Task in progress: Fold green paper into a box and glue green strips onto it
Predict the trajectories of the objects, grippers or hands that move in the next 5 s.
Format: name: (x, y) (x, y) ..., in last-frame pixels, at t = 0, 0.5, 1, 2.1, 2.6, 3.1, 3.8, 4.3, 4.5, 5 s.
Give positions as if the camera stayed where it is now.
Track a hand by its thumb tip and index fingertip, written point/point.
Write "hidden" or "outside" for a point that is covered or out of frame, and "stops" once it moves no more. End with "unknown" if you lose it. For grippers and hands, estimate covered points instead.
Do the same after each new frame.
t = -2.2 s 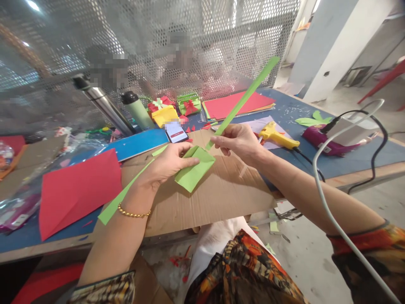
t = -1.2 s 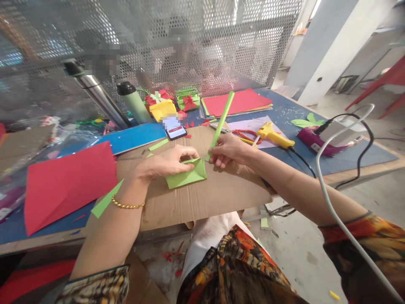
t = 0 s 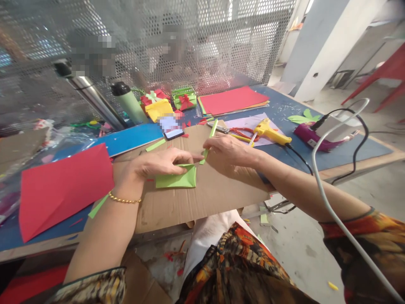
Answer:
yellow hot glue gun: (271, 133) (269, 130) (267, 130) (226, 149) (225, 148) (226, 148) (224, 150) (230, 143) (258, 123) (261, 133)
right hand: (214, 148)/(205, 149) (270, 134)/(274, 132) (264, 137)/(274, 134) (230, 159)/(232, 161) (228, 159)/(237, 161) (228, 159)/(236, 161) (228, 159)/(238, 162) (232, 154)/(245, 158) (256, 136)/(263, 142) (257, 128)/(260, 134)

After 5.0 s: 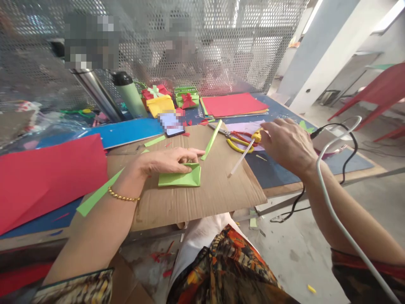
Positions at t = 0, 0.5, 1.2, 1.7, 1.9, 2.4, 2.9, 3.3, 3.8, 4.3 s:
folded green paper box: (181, 176) (182, 176) (177, 156) (183, 158) (184, 157) (186, 156) (190, 157) (191, 158) (187, 160) (185, 166)
long green paper strip: (213, 139) (209, 136) (206, 121) (205, 134) (206, 132) (205, 134) (203, 135) (205, 134) (204, 135) (199, 138)
yellow hot glue gun: (263, 138) (272, 138) stops
left hand: (190, 171)/(194, 172) (190, 171)/(198, 171) (184, 148)/(189, 132) (191, 152)/(198, 133) (191, 151)/(198, 131) (192, 149)/(200, 134) (194, 149)/(197, 139) (197, 149)/(198, 139) (198, 148)/(204, 143) (197, 154)/(204, 146)
right hand: (259, 133)/(260, 139) (206, 142)/(210, 141) (203, 133)/(210, 134) (200, 147)/(205, 149) (201, 145)/(205, 148) (200, 148)/(206, 151) (200, 149)/(206, 151) (204, 148)/(207, 150) (202, 151)/(204, 152) (200, 154)/(205, 156)

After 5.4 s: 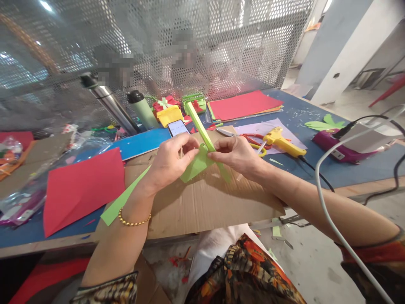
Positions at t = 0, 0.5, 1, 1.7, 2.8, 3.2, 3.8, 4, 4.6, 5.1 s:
long green paper strip: (206, 139) (207, 136) (271, 93) (269, 102) (263, 108) (262, 108) (254, 109) (253, 111) (253, 115) (251, 115)
left hand: (197, 150)/(198, 150) (195, 148)/(193, 154) (196, 149)/(193, 154) (199, 152)/(196, 156) stops
right hand: (206, 155)/(212, 159) (206, 153)/(211, 155) (230, 112)/(239, 119) (223, 118)/(233, 125) (218, 124)/(230, 131) (219, 126)/(229, 132) (214, 129)/(225, 135) (208, 143)/(218, 148) (206, 150)/(215, 155) (205, 150)/(215, 156)

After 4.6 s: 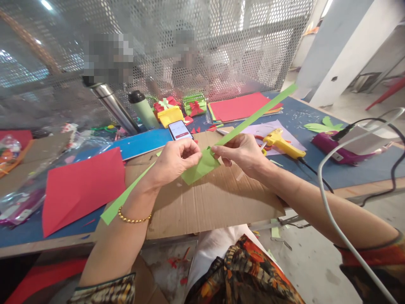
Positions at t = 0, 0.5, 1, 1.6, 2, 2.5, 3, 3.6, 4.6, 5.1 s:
long green paper strip: (254, 117) (252, 117) (252, 117) (251, 118) (253, 121) (252, 121) (252, 125) (253, 123) (251, 121) (241, 118)
right hand: (208, 150)/(216, 155) (206, 150)/(216, 156) (206, 150)/(216, 156) (206, 151)/(215, 158) (205, 152)/(215, 159) (205, 151)/(215, 159) (201, 153)/(214, 162) (202, 152)/(214, 159) (206, 151)/(215, 158) (209, 141)/(219, 151)

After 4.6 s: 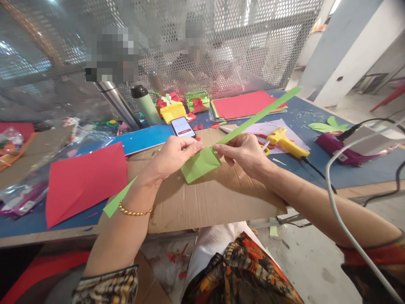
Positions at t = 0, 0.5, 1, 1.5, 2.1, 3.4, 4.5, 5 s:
folded green paper box: (201, 165) (201, 167) (204, 169) (207, 165) (207, 161) (211, 162) (215, 162) (220, 155)
long green paper strip: (256, 117) (246, 114) (262, 157) (214, 192) (211, 189) (198, 188) (195, 191) (206, 152)
left hand: (209, 144)/(202, 157) (206, 153)/(201, 160) (208, 152)/(204, 156) (206, 149)/(204, 157) (203, 148)/(203, 155) (212, 148)/(208, 155) (215, 151)/(213, 160) (212, 159)/(205, 162)
right hand: (210, 147)/(218, 155) (214, 137)/(223, 147) (215, 146)/(215, 150) (213, 155)/(207, 156) (212, 159)/(206, 158) (216, 139)/(218, 146) (207, 150)/(219, 154) (220, 135)/(233, 142)

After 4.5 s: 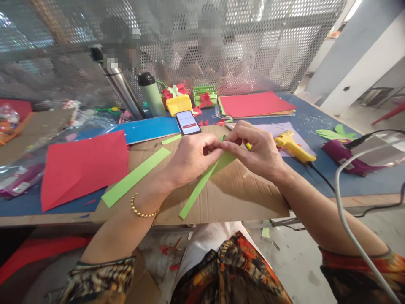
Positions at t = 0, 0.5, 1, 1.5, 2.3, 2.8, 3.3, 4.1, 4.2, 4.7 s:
folded green paper box: (221, 159) (227, 152) (226, 149) (223, 149) (217, 137) (213, 139) (224, 132) (219, 129) (217, 139) (223, 173)
long green paper strip: (199, 186) (213, 147) (218, 144) (218, 143) (216, 126) (198, 112) (219, 96) (204, 97) (208, 94) (246, 130)
left hand: (222, 147)/(219, 157) (218, 156)/(211, 158) (216, 150)/(211, 156) (213, 150)/(208, 156) (207, 126)/(203, 122) (213, 131)/(210, 119) (212, 127)/(203, 142) (208, 132)/(203, 142) (207, 134)/(202, 143) (218, 159)/(214, 167)
right hand: (216, 144)/(226, 150) (230, 131)/(242, 140) (230, 128)/(239, 139) (227, 129)/(236, 140) (224, 139)/(228, 148) (220, 139)/(222, 147) (230, 129)/(229, 135) (213, 153)/(216, 159) (227, 146)/(221, 146) (223, 147)/(227, 152)

